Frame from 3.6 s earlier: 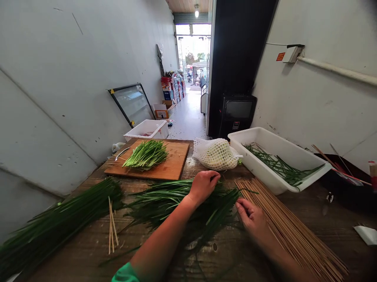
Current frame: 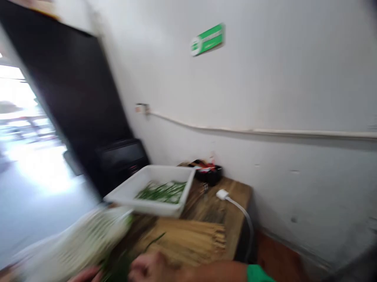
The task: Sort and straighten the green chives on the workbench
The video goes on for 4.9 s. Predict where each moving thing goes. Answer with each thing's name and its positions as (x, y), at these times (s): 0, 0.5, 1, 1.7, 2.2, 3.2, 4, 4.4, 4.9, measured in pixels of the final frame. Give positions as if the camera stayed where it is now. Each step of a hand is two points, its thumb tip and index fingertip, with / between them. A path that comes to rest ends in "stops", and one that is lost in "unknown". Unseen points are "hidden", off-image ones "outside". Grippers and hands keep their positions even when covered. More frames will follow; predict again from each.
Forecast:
small bunch of green chives: (118, 268) outside outside outside outside outside outside outside outside
right hand: (123, 281)/outside (125, 281)/outside (126, 280)/outside (129, 276)/outside (128, 279)/outside outside outside outside outside

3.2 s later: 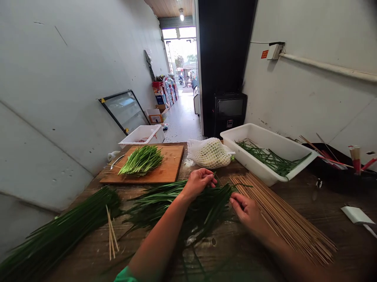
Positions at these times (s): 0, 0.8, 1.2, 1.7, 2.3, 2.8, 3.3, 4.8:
left hand: (216, 175)/(215, 176) (215, 174)/(214, 175) (216, 175)/(214, 175) (218, 179)/(219, 179) (210, 189)/(209, 188) (211, 191)/(212, 191) (214, 173)/(216, 173) (215, 175)/(216, 175)

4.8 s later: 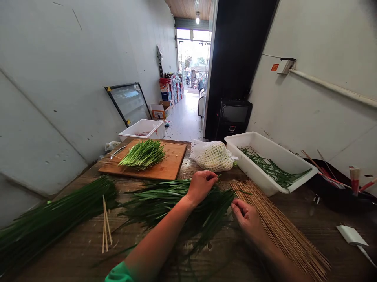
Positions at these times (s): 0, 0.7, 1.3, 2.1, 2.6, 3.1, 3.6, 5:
left hand: (217, 179)/(218, 179) (210, 186)/(214, 186) (214, 196)/(214, 194) (216, 184)/(219, 183) (208, 190)/(214, 189) (216, 180)/(216, 182) (217, 180)/(218, 182) (225, 190)/(229, 190)
right hand: (230, 204)/(230, 212) (236, 201)/(236, 209) (238, 210)/(239, 218) (233, 197)/(235, 203) (231, 199)/(236, 209) stops

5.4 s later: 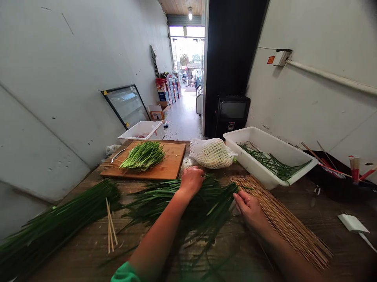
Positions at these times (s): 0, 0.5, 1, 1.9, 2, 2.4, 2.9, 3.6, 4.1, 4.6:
left hand: (204, 176)/(205, 176) (208, 178)/(207, 177) (213, 174)/(214, 175) (219, 174)/(220, 178) (219, 174)/(220, 178) (218, 174)/(221, 177) (219, 175)/(221, 178) (207, 177)/(208, 178) (212, 180)/(212, 181) (219, 177)/(218, 177)

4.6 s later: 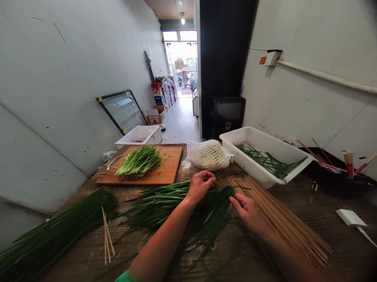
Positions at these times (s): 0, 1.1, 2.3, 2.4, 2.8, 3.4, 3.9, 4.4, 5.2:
left hand: (216, 178)/(215, 178) (204, 183)/(211, 178) (219, 175)/(219, 175) (218, 176)/(219, 175) (223, 186)/(227, 186) (207, 186)/(208, 187) (210, 179)/(213, 179) (215, 178)/(216, 176) (216, 178)/(218, 177)

